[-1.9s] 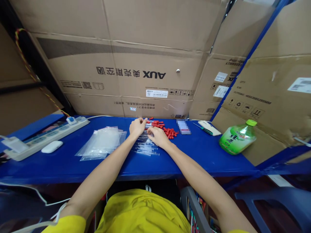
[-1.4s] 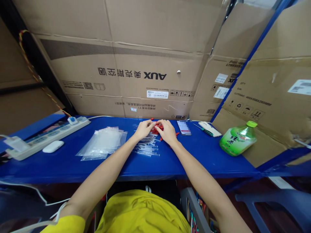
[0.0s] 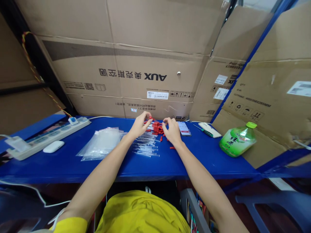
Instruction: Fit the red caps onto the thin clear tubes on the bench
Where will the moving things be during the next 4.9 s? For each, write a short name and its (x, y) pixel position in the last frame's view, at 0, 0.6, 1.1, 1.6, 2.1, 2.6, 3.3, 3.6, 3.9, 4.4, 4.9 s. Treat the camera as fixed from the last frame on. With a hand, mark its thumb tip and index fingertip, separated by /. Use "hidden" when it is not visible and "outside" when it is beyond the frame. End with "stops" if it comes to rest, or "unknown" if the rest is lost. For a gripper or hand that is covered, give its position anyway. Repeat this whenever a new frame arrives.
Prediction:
small red cap: hidden hidden hidden hidden (144, 117) (139, 120) hidden hidden hidden hidden hidden
left hand: (152, 120)/(151, 119) (163, 131)/(160, 133) (164, 129)/(159, 135) (155, 125)/(149, 131) (145, 118)/(144, 118) (143, 119)/(143, 120) (153, 124)/(151, 125) (154, 126)/(154, 127) (151, 132)/(153, 132) (152, 133)/(153, 134) (153, 134)/(153, 134)
right hand: (164, 123)/(163, 124) (163, 120)/(163, 131) unknown

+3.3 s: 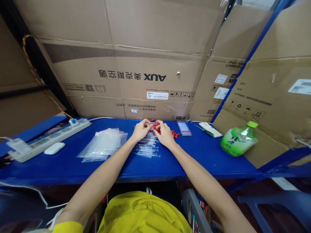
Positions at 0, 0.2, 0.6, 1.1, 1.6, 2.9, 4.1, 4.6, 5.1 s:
thin clear tube: hidden hidden hidden hidden hidden (149, 126) (155, 119) (155, 124) hidden
left hand: (153, 125)/(151, 125) (154, 126)/(154, 127) (151, 133)/(153, 132) (152, 134)/(154, 134) (153, 135)/(153, 135) (152, 125)/(154, 123) (152, 121)/(148, 121) (158, 123)/(157, 129) (165, 131)/(159, 138)
right hand: (155, 131)/(155, 124) (159, 127)/(158, 127) (167, 126)/(165, 125) (163, 129)/(165, 131) (160, 134)/(163, 133) (158, 138)/(159, 137) (170, 127)/(169, 128) (162, 123)/(161, 131) (167, 119)/(169, 127)

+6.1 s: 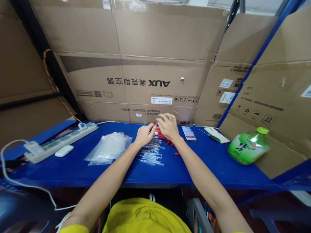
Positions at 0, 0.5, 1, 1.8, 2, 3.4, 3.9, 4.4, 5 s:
right hand: (159, 121)/(157, 120) (154, 127)/(155, 128) (156, 131)/(154, 130) (156, 129)/(157, 130) (157, 128)/(158, 130) (158, 127)/(161, 133) (158, 123)/(166, 133) (161, 123)/(165, 130) (161, 124)/(163, 130)

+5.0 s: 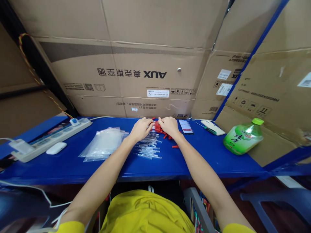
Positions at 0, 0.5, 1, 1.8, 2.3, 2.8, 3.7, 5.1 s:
left hand: (154, 124)/(154, 126) (153, 122)/(153, 128) (157, 127)/(163, 127) (158, 127)/(161, 128) (157, 128)/(159, 127) (158, 126)/(160, 128) (156, 122)/(153, 129) (160, 128)/(161, 130)
right hand: (159, 118)/(161, 124) (156, 116)/(159, 122) (154, 117)/(155, 127) (160, 112)/(161, 125) stops

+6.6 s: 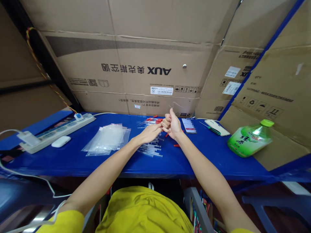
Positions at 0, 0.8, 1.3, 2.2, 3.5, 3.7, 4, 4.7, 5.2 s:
left hand: (162, 127)/(165, 132) (162, 129)/(164, 133) (166, 128)/(164, 134) (166, 124)/(162, 132) (156, 117)/(157, 116) (154, 118)/(154, 115) (154, 117)/(154, 118) (155, 125)/(155, 127) (155, 125)/(154, 127)
right hand: (172, 106)/(172, 121) (169, 106)/(169, 122) (174, 105)/(174, 120) (186, 102)/(181, 116) (147, 130)/(147, 133) (151, 126)/(146, 121) (155, 124)/(152, 116) (158, 124)/(158, 122) (158, 124)/(158, 124)

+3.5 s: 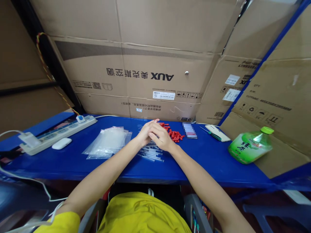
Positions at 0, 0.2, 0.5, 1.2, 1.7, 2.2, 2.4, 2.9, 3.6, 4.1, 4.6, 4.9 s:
left hand: (158, 122)/(159, 120) (156, 122)/(156, 119) (156, 121)/(156, 122) (157, 129)/(157, 131) (156, 128)/(155, 131) (152, 120)/(153, 124) (144, 117)/(147, 120) (147, 111)/(151, 118) (144, 113)/(146, 120) (144, 112)/(145, 119) unknown
right hand: (149, 134)/(149, 137) (154, 130)/(148, 125) (157, 129)/(154, 120) (160, 128)/(160, 126) (160, 128)/(159, 128) (158, 129)/(158, 130) (157, 128)/(157, 129) (156, 128)/(155, 130) (153, 130)/(151, 131) (165, 123)/(164, 122) (171, 127)/(172, 127) (171, 129)/(172, 128)

